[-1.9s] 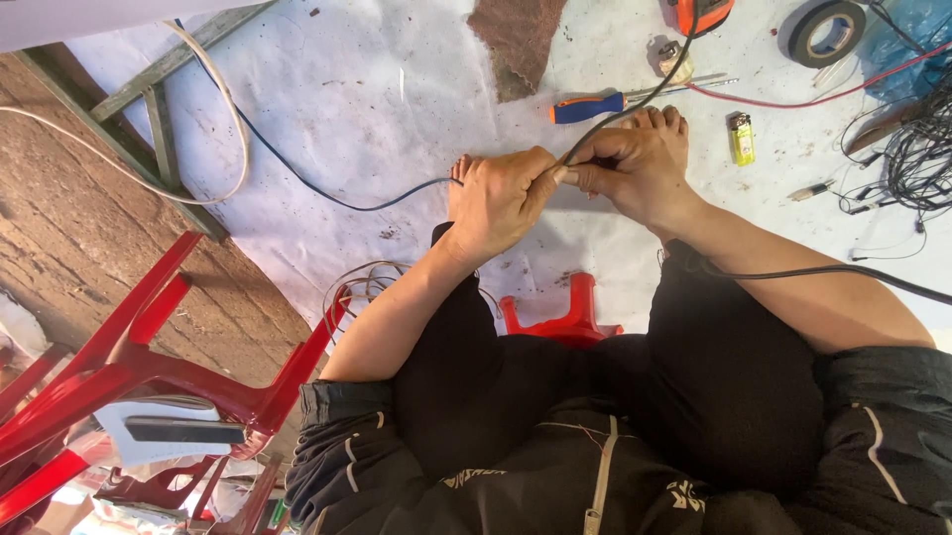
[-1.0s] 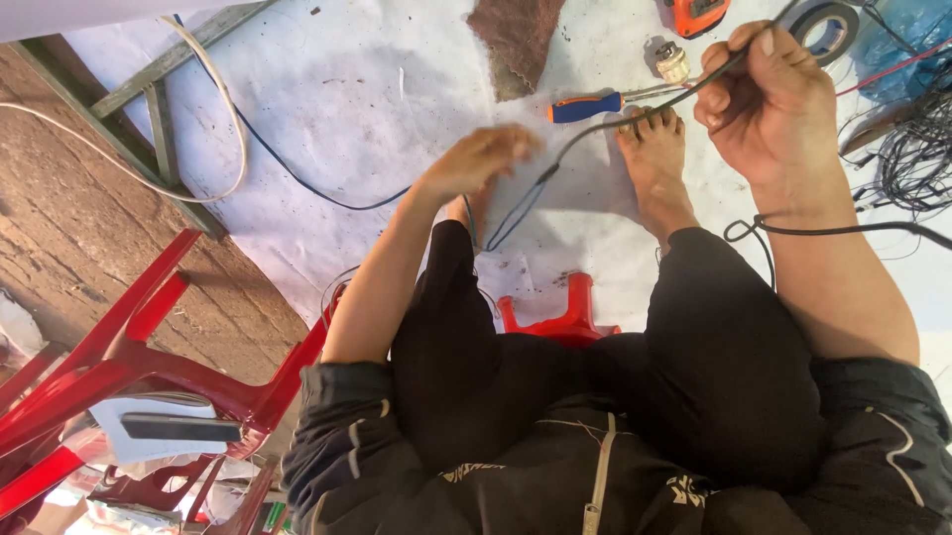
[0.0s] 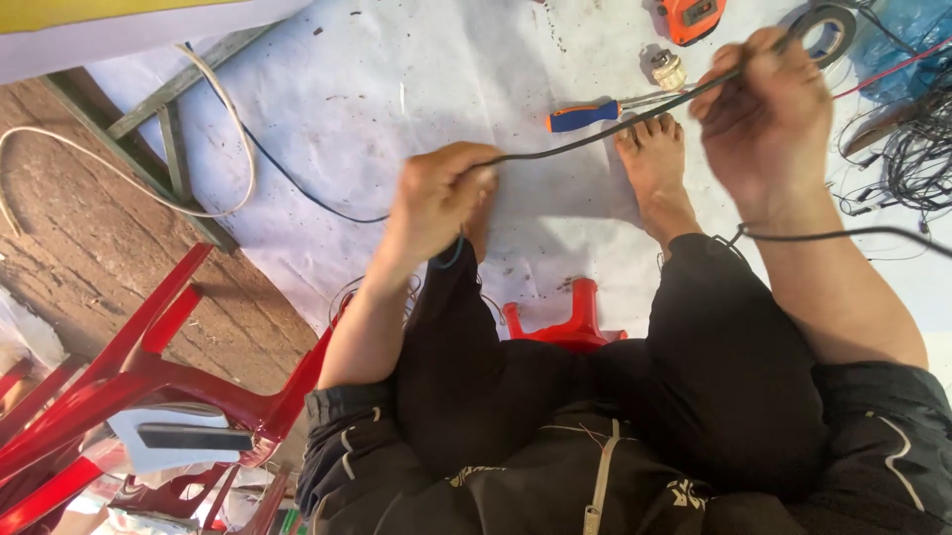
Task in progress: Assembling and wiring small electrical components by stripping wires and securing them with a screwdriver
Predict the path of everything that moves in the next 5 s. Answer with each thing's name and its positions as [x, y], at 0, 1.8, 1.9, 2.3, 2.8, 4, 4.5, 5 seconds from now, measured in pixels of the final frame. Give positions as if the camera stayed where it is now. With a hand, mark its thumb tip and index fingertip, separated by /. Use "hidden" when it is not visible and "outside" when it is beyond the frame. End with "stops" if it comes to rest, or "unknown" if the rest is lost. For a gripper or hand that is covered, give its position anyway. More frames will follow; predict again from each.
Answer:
black and blue power cord with plug: [464, 171] [589, 162] [592, 165] [569, 143] [584, 159] [570, 111] [523, 109] [613, 152]
left hand: [486, 177]/[498, 155] [524, 181]/[536, 189] [528, 185]/[536, 184] [529, 170]/[527, 172] [556, 198]/[551, 199] [465, 137]/[465, 135] [352, 167]/[354, 170] [588, 186]/[591, 170]

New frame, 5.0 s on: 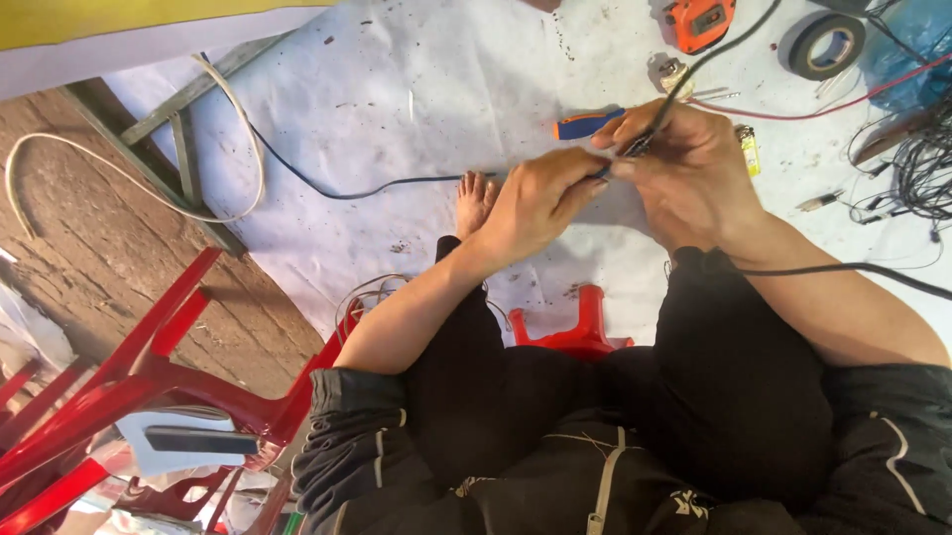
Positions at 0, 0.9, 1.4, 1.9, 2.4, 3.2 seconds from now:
black and blue power cord with plug: [625, 153] [584, 169] [586, 219] [403, 164] [453, 177] [358, 275]
left hand: [599, 188]/[601, 172] [588, 181]/[596, 179] [585, 224]/[598, 214] [406, 166]/[410, 157] [462, 182]/[460, 181] [519, 166]/[494, 99]
right hand: [617, 177]/[624, 144] [691, 139]/[707, 123] [667, 144]/[672, 123] [861, 54]/[879, 37] [741, 87]/[783, 41] [657, 124]/[646, 113]

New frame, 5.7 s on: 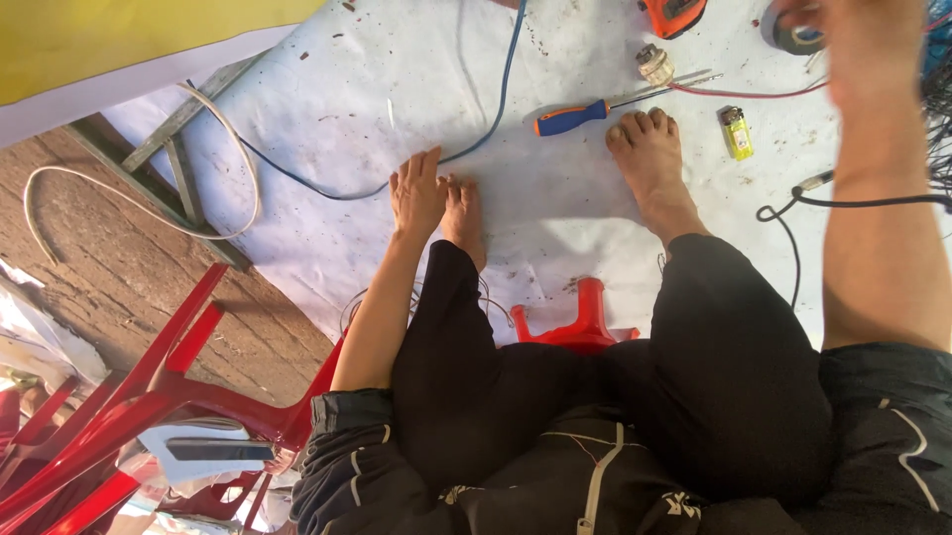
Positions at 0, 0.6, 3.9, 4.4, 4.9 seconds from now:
black and blue power cord with plug: hidden [546, 178] [510, 164] [514, 142] [520, 109]
left hand: [443, 181]/[437, 153] [505, 192]/[494, 195] [418, 211]/[416, 210] [413, 186]/[407, 166] [538, 121]/[535, 98]

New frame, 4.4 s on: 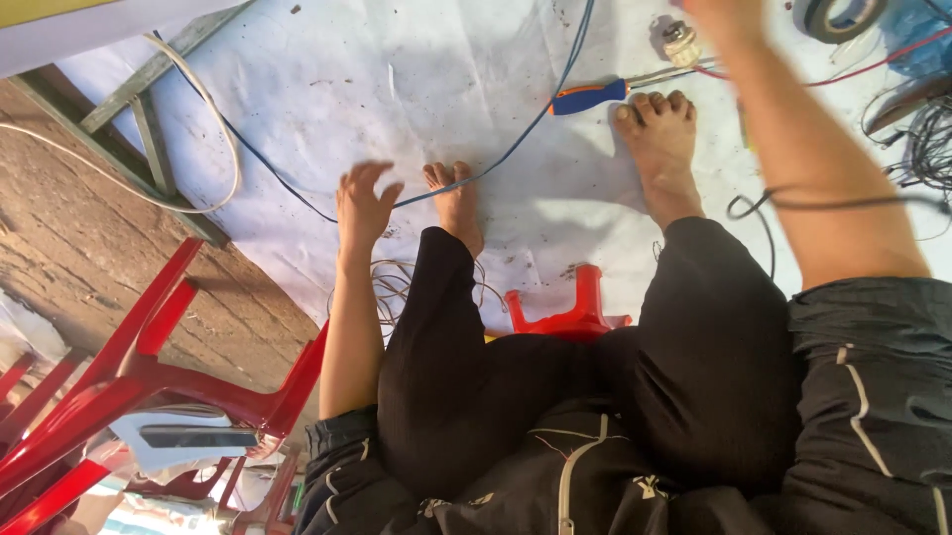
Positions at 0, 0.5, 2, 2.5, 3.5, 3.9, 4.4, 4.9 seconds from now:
black and blue power cord with plug: [507, 146] [514, 119] [554, 175] [546, 186] [548, 192] [549, 193] [539, 207] [402, 152]
left hand: [402, 188]/[395, 167] [532, 136]/[530, 113] [544, 185]/[547, 181] [546, 179]/[533, 208] [550, 191]/[550, 204] [550, 192]/[554, 178] [542, 209]/[545, 216] [394, 165]/[401, 161]

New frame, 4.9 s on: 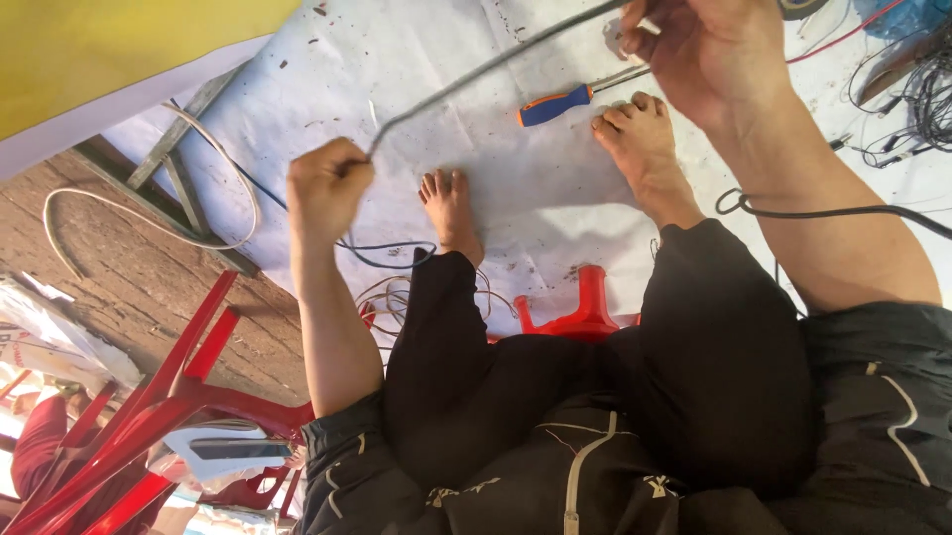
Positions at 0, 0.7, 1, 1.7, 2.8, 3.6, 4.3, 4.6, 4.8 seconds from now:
black and blue power cord with plug: [364, 158] [390, 158] [364, 148] [387, 155] [395, 154] [377, 156] [358, 157] [356, 159] [355, 150]
cream round socket with red wire: [620, 39] [620, 39] [620, 39] [620, 39] hidden [638, 45] [500, 163] [495, 167] [491, 165]
left hand: [370, 171]/[376, 167] [531, 182]/[531, 147] [481, 141]/[480, 125] [483, 158]/[487, 140] [468, 155]/[471, 141] [452, 153]/[451, 145] [428, 141]/[430, 141] [427, 142]/[430, 141] [447, 154]/[441, 125]
right hand: outside [573, 150]/[569, 143] [620, 100]/[601, 96] [609, 129]/[604, 123] [612, 54]/[602, 45] [649, 65]/[672, 45] [541, 156]/[534, 150] [539, 169]/[541, 163] [536, 168]/[535, 164]

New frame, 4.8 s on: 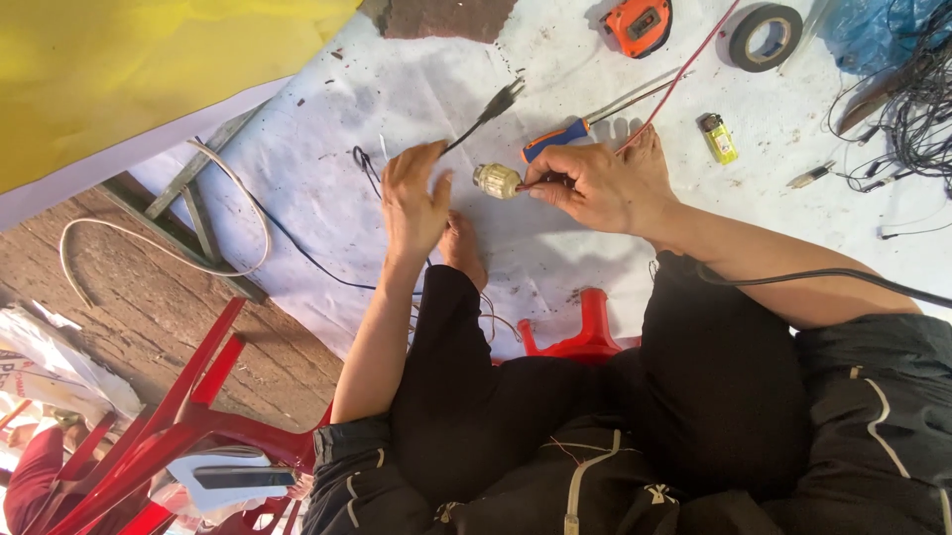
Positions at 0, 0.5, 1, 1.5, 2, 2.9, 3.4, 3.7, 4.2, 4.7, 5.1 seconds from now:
black and blue power cord with plug: [369, 171] [356, 152] stops
cream round socket with red wire: [497, 180] [508, 187] [520, 198] [520, 197] [522, 194] [527, 200] [527, 202] [528, 200] [522, 192] [531, 187] [533, 188]
left hand: [454, 177]/[449, 149] [511, 208]/[503, 160] [520, 217]/[518, 174] [524, 212]/[510, 171] [527, 209]/[512, 179] [542, 219]/[529, 187] [544, 218]/[532, 192] [544, 214]/[531, 181] [524, 210]/[524, 175] [522, 206]/[516, 161] [515, 210]/[512, 162]
right hand: [538, 188]/[536, 184] [535, 201]/[533, 186] [529, 218]/[527, 178] [525, 219]/[527, 181] [524, 211]/[532, 179] [519, 220]/[529, 175] [522, 226]/[528, 178] [525, 227]/[533, 185] [529, 217]/[530, 175] [541, 194]/[539, 159] [541, 195]/[544, 163]

